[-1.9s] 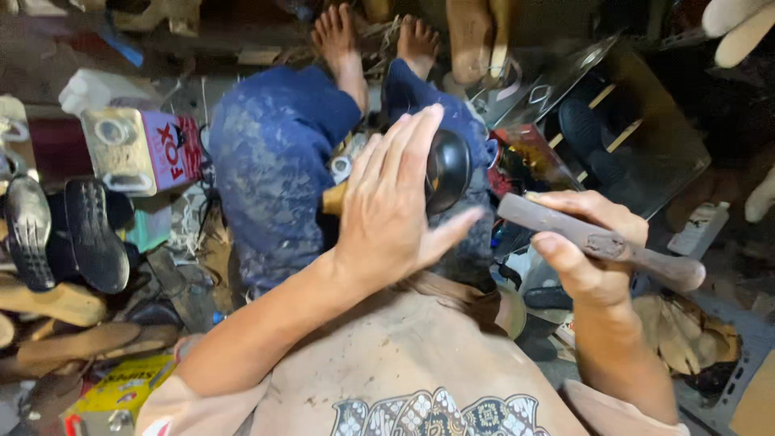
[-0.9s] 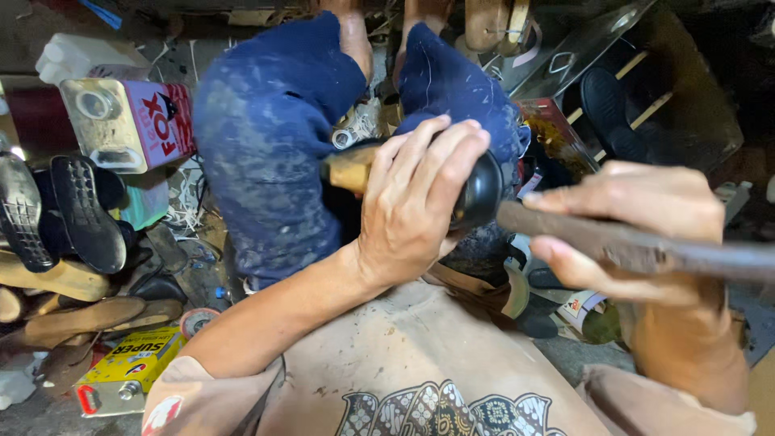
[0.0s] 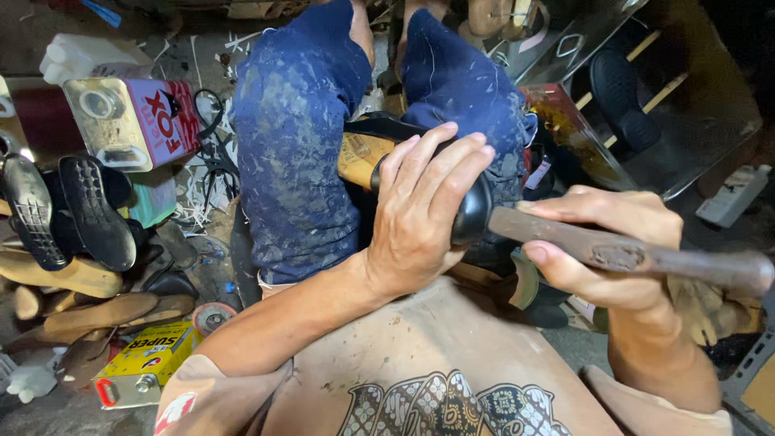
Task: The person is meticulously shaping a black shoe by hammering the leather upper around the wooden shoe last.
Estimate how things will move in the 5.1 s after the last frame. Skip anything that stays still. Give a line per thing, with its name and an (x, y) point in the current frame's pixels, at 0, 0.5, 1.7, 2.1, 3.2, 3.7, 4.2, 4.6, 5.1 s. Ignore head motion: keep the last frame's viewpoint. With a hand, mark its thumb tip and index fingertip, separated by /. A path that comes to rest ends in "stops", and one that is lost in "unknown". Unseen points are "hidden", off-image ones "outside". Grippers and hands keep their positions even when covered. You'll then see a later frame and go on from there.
black leather shoe on wooden last: (424, 176) (421, 180) (413, 131) (414, 133) (416, 130) (413, 128) (417, 141) stops
rusty cobbler's hammer: (619, 253) (609, 262) (593, 269) (556, 282) (569, 246) (563, 251) (584, 248) (562, 271) (562, 249)
left hand: (485, 213)/(487, 157) (459, 212)/(482, 177) (418, 142)/(404, 116) (413, 129)/(408, 108) (426, 154)/(395, 128) (427, 158)/(401, 132) (441, 186)/(392, 137) (428, 160)/(404, 137) (428, 169)/(394, 136)
right hand: (527, 250)/(532, 217) (523, 256)/(527, 218) (540, 263)/(535, 224) (499, 265)/(510, 228) (494, 243)/(497, 217) (504, 244)/(512, 213) (517, 257)/(508, 224) (499, 264)/(508, 229) (496, 250)/(495, 222)

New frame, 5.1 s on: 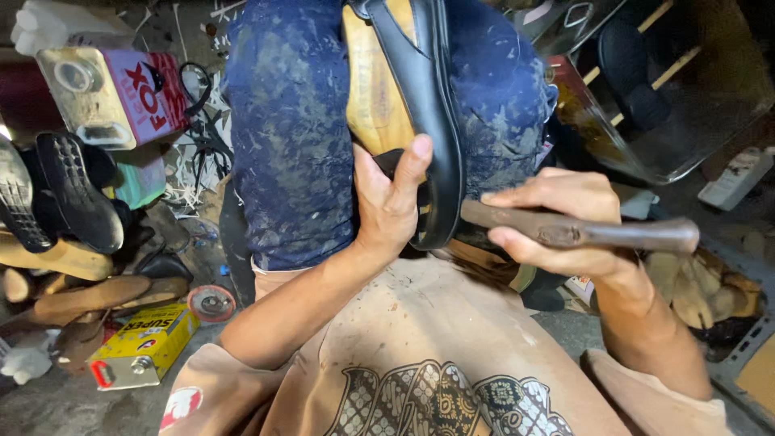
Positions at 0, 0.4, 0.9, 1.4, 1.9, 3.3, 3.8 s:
black leather shoe on wooden last: (412, 116) (415, 115) (413, 107) (418, 182) (416, 180) (425, 174) (443, 208)
rusty cobbler's hammer: (562, 231) (566, 210) (561, 201) (568, 261) (550, 251) (552, 206) (632, 216)
left hand: (420, 147)/(385, 112) (426, 154)/(383, 113) (425, 157)/(375, 109) (414, 198)/(410, 164) (415, 199)/(410, 178) (419, 206)/(419, 206) (432, 190)/(395, 101)
right hand: (492, 234)/(492, 204) (497, 215)/(500, 188) (491, 198)/(497, 169) (501, 261)/(502, 227) (484, 250)/(485, 227) (478, 201)/(486, 178) (546, 213)/(547, 177)

